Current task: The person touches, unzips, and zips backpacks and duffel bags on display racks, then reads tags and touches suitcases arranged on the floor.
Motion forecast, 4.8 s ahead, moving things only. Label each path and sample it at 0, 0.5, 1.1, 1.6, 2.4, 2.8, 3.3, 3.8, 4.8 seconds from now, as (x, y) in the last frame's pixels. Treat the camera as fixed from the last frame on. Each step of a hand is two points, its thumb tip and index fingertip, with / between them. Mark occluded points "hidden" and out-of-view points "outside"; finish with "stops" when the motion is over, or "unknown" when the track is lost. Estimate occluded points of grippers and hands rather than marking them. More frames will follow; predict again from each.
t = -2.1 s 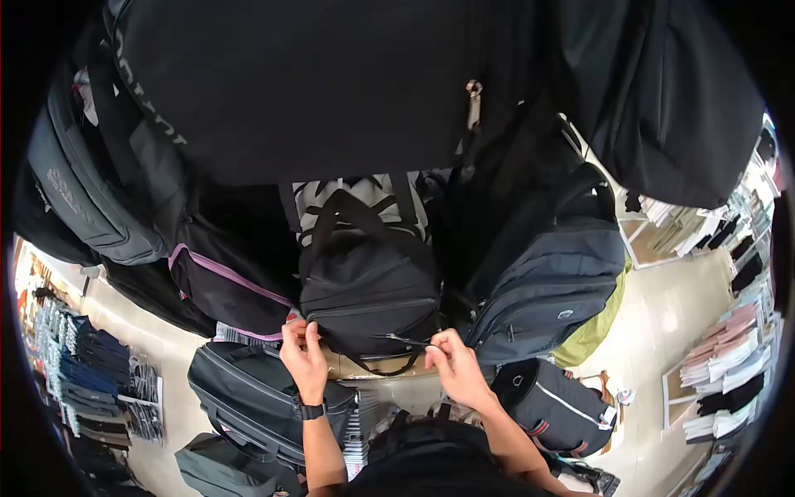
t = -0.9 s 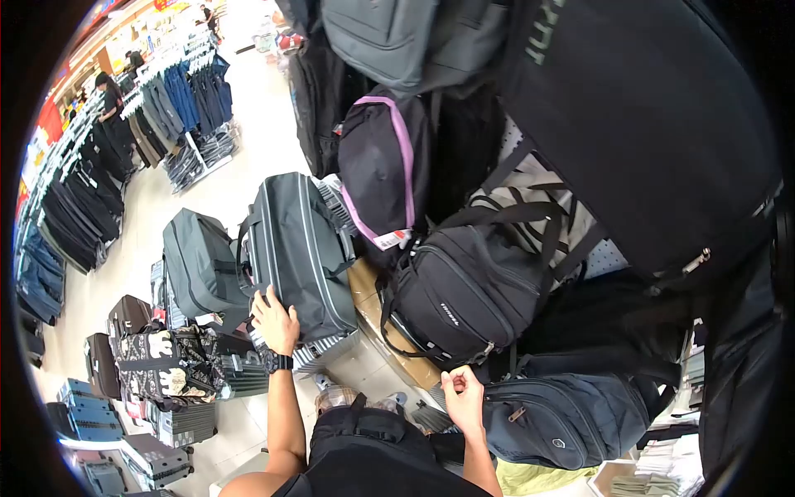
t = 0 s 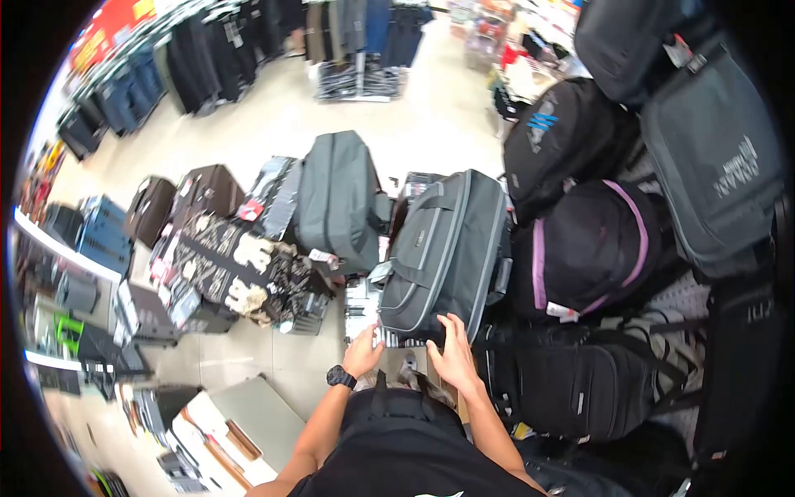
left hand: (382, 342)/(372, 319) (336, 429)/(333, 425) (315, 419)/(314, 415) (265, 444)/(244, 450) (275, 453)/(246, 455) (264, 456)/(251, 454) (226, 419)/(224, 420) (155, 370)/(157, 368) (143, 296)/(147, 292)
right hand: (431, 344)/(442, 317) (406, 323)/(399, 310) (389, 334)/(382, 316) (290, 362)/(269, 344) (219, 287)/(206, 270) (210, 257)/(209, 241) (209, 254)/(207, 242) (207, 251)/(209, 242) (173, 407)/(179, 407)

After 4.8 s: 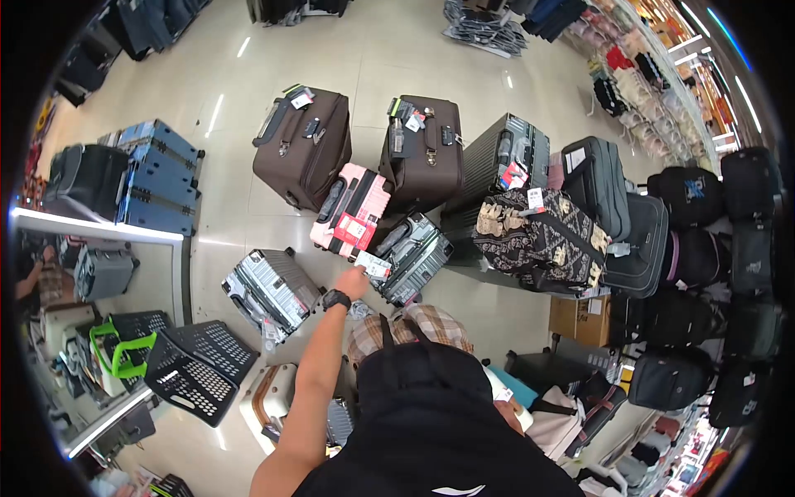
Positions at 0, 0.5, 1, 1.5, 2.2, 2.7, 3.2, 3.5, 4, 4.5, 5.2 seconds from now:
small silver hard-shell suitcase: (411, 258) (411, 258) (411, 263) (408, 267) (419, 266) (429, 275) (427, 279) (428, 282) (434, 274) (431, 276) (415, 268)
left hand: (366, 280)/(364, 271) (381, 274)/(380, 264) (391, 240)/(386, 232) (390, 245)/(387, 243) (398, 250)/(393, 250) (408, 243)/(403, 243) (411, 246)/(403, 245) (430, 237)/(425, 212) unknown
right hand: (494, 403)/(491, 399) (481, 359)/(477, 358) (423, 348)/(424, 343) (408, 357)/(415, 351) (439, 345)/(440, 343) (452, 355)/(449, 353) (451, 343)/(445, 343) (472, 278)/(476, 270) (410, 227)/(426, 215) (417, 230)/(436, 215) (398, 387)/(406, 392)

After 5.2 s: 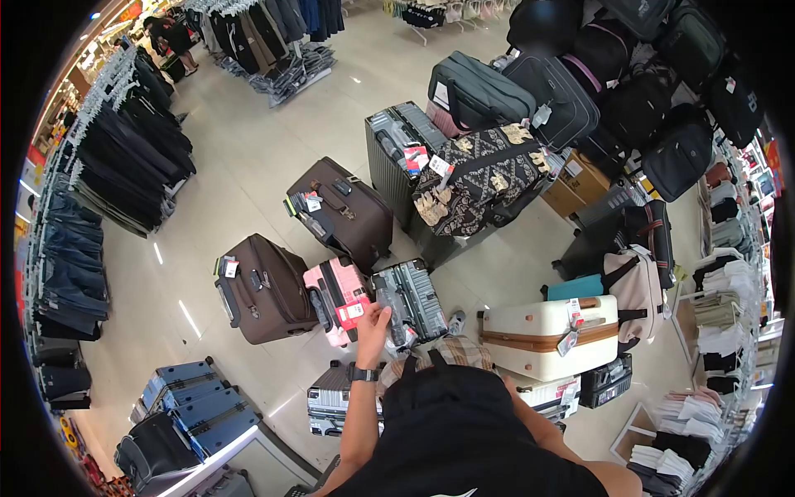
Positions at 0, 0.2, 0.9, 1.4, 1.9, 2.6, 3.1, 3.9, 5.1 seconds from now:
small silver hard-shell suitcase: (409, 304) (413, 303) (406, 294) (404, 281) (416, 288) (584, 134) stops
left hand: (388, 308)/(387, 303) (385, 306)/(383, 302) (382, 311)/(376, 308) (385, 314)/(377, 305) (397, 322)/(391, 315) (485, 280)/(484, 271) (530, 226)/(533, 211) (552, 202)/(545, 198) (600, 155)/(601, 145)
right hand: (491, 381)/(501, 378) (486, 384)/(495, 380) (505, 393)/(506, 393) (510, 407)/(511, 408) (522, 381)/(523, 381) (550, 351)/(570, 330) (548, 350)/(569, 331) (560, 330)/(563, 332) (571, 320)/(566, 330)

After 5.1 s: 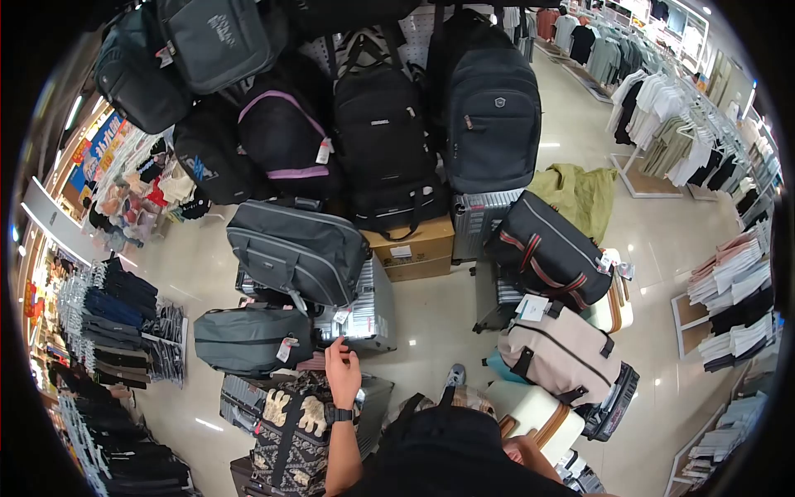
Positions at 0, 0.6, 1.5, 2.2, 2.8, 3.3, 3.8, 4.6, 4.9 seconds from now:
gray duffel bag with light piping: (298, 252) (298, 252) (293, 247) (288, 252) (278, 238) (281, 244) stops
left hand: (352, 355)/(343, 338) (339, 296)/(330, 281) (288, 264)/(270, 273) (274, 278)/(260, 288) (292, 216)/(278, 220) (299, 222)/(292, 221) (295, 230)/(286, 226) (316, 233)/(301, 225) (310, 227)/(298, 225)
right hand: (495, 457)/(499, 461) (486, 404)/(486, 405) (452, 261)/(449, 262) (314, 196)/(317, 198) (290, 191)/(282, 197) (287, 204)/(284, 211) (289, 219)/(287, 223) (303, 221)/(296, 216) (301, 223)/(295, 218)

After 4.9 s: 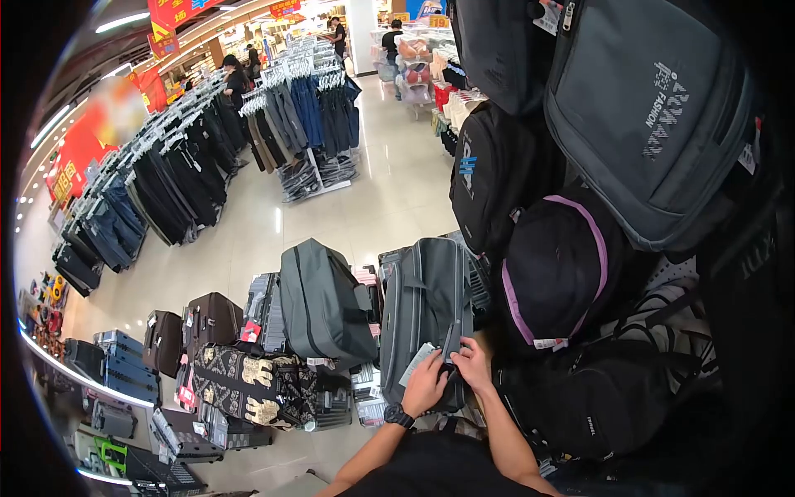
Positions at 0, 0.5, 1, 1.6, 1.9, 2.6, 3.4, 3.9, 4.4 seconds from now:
gray duffel bag with light piping: (426, 318) (428, 319) (426, 322) (426, 326) stops
left hand: (446, 375)/(445, 359) (452, 363)/(443, 351) (447, 359)/(443, 347) (456, 367)/(451, 351) (425, 412)/(421, 392) (360, 493)/(351, 483) outside (253, 482)/(245, 473) (219, 434)/(215, 424)
right hand: (452, 355)/(457, 339) (452, 353)/(454, 338) (450, 358)/(450, 343) (456, 356)/(455, 344) (468, 359)/(472, 342) (478, 360)/(480, 345) (358, 378)/(353, 354) (246, 399)/(240, 382) (242, 395)/(237, 379)

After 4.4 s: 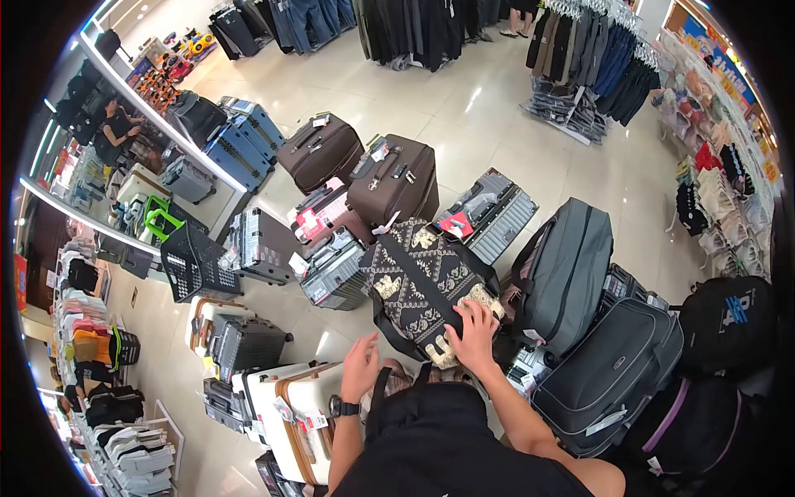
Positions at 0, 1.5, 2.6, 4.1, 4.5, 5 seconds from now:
left hand: (375, 349)/(376, 333) (394, 256)/(408, 241) (440, 318)/(450, 299) outside outside outside
right hand: (448, 329)/(457, 309) (446, 314)/(455, 305) (433, 437)/(435, 433) outside outside outside

